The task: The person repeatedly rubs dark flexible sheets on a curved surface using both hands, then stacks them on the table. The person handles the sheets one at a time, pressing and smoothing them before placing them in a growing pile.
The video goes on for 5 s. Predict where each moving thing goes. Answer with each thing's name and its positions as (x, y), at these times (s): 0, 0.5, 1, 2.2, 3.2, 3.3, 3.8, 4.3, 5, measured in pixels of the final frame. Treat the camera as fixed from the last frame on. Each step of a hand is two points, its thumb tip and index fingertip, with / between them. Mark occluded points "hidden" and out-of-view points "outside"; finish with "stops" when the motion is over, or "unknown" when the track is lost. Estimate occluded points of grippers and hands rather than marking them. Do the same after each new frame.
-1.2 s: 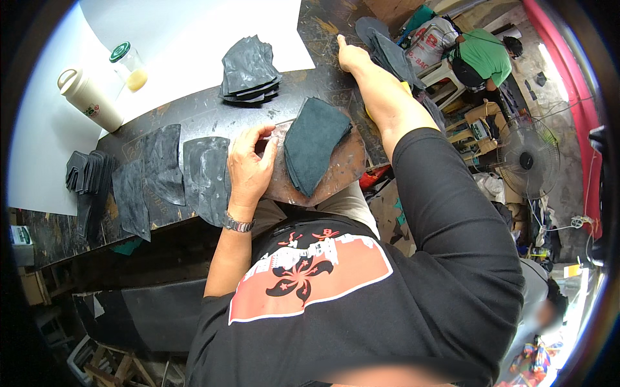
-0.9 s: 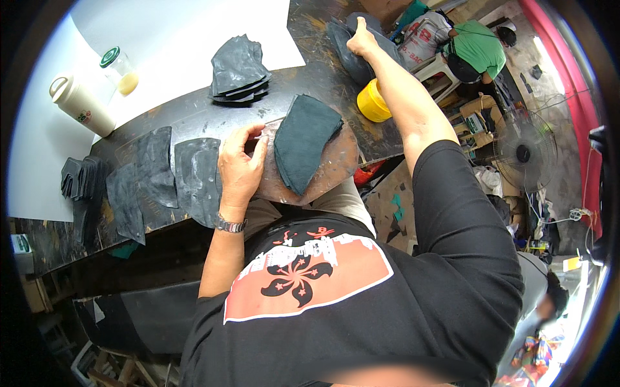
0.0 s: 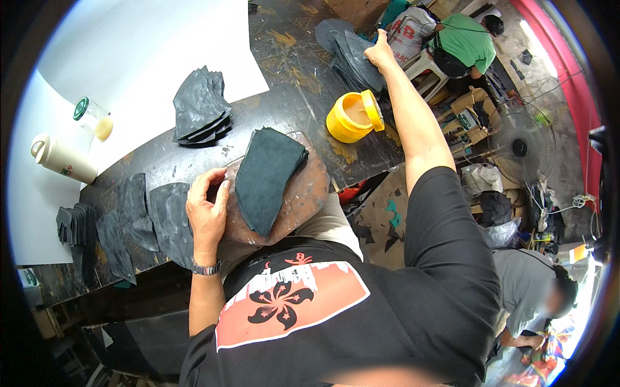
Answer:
thick stack of dark gray leather pieces: (201, 106) (201, 106) (201, 106) (206, 111) (338, 12) (336, 14) (321, 32) (318, 32) hidden
left hand: (226, 183)/(223, 172) (226, 183)/(223, 171) (180, 125)/(169, 112) (194, 112)/(176, 109) (199, 143)/(190, 125) (200, 144)/(191, 125) (203, 149)/(196, 137) (201, 150)/(196, 139) (205, 134)/(198, 123)
right hand: (367, 52)/(383, 28) (372, 38)/(390, 23) (217, 88)/(225, 62) (199, 95)/(224, 72) (353, 8)/(366, 1) (346, 10)/(365, 1) (328, 30)/(340, 16) (329, 27)/(319, 8) (428, 13)/outside

